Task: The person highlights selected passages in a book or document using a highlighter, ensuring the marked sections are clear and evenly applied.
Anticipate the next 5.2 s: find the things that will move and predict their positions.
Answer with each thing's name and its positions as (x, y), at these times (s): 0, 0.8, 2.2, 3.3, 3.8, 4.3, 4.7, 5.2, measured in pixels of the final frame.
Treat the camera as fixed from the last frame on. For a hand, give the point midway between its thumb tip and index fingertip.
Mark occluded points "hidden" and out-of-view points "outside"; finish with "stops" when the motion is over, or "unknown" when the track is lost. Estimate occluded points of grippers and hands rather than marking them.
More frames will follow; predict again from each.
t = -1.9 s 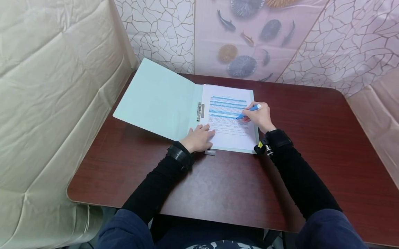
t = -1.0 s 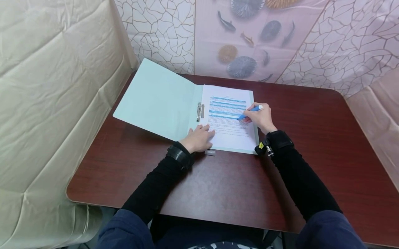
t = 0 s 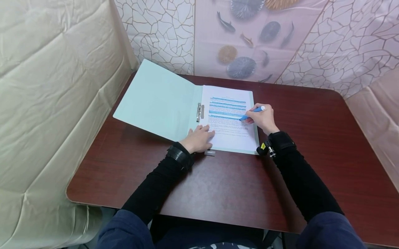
blue highlighter: (252, 113) (255, 114) (259, 114) (267, 109) (270, 109) (274, 109) (275, 111) (276, 112)
right hand: (251, 114) (253, 114) (257, 115) (265, 108) (268, 107) (271, 107) stops

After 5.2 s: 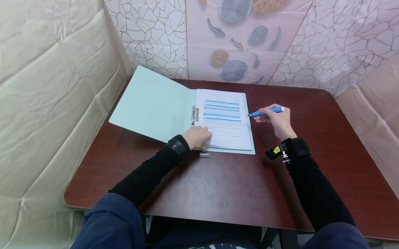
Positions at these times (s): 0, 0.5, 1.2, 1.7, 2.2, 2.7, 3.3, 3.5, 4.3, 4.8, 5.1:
highlighted paper sheet: (223, 119) (222, 118) (222, 115) (222, 114) (222, 113) (222, 114) (222, 112) (220, 110) (187, 100) (181, 109) (181, 109)
left hand: (209, 145) (212, 140) (210, 139) (211, 136) (210, 134) (208, 135) (208, 129) (204, 128) (189, 136) (195, 143) (207, 132)
right hand: (263, 109) (264, 109) (265, 109) (270, 107) (270, 105) (272, 105) (272, 107) (271, 107) (266, 107) (261, 108) (258, 108)

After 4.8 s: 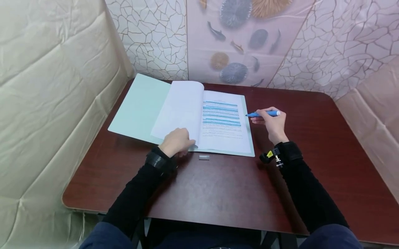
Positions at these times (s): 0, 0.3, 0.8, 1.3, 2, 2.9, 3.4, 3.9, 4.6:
blue highlighter: (262, 114) (259, 114) (251, 113) (238, 114) (221, 119) (215, 121) stops
left hand: (194, 145) (207, 134) stops
right hand: (261, 111) (257, 111) (250, 110) (236, 112) (219, 116) (213, 119) stops

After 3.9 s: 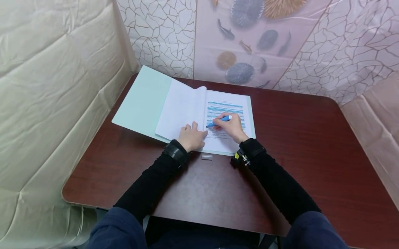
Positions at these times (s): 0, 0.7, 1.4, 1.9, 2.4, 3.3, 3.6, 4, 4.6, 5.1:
blue highlighter: (219, 122) (221, 121) (221, 121) (222, 121) (223, 121) (226, 121) (226, 121) (228, 121) stops
right hand: (218, 121) (219, 121) (219, 120) (221, 121) (222, 121) (224, 121) (225, 121) (226, 121) stops

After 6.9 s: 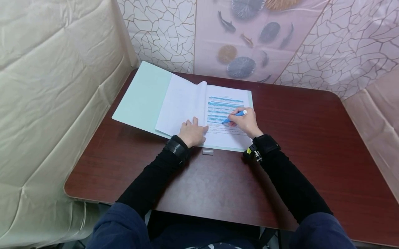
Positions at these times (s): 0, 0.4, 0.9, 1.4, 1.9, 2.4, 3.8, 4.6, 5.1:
blue highlighter: (234, 118) (235, 118) (236, 118) (238, 118) (238, 118) (239, 118) (242, 118) stops
right hand: (233, 117) (234, 117) (235, 117) (236, 117) (237, 117) (237, 117) (240, 118) stops

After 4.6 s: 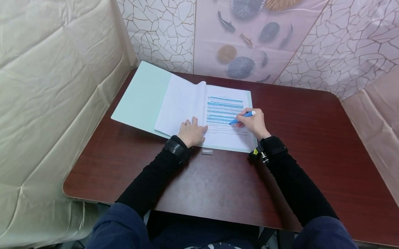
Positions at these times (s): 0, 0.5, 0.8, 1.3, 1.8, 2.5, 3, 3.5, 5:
blue highlighter: (243, 118) (244, 118) (244, 118) (245, 119) (246, 119) (248, 119) (249, 118) (251, 119) (225, 117)
right hand: (241, 117) (243, 118) (243, 118) (244, 118) (245, 118) (246, 118) (248, 118) (249, 118) (223, 117)

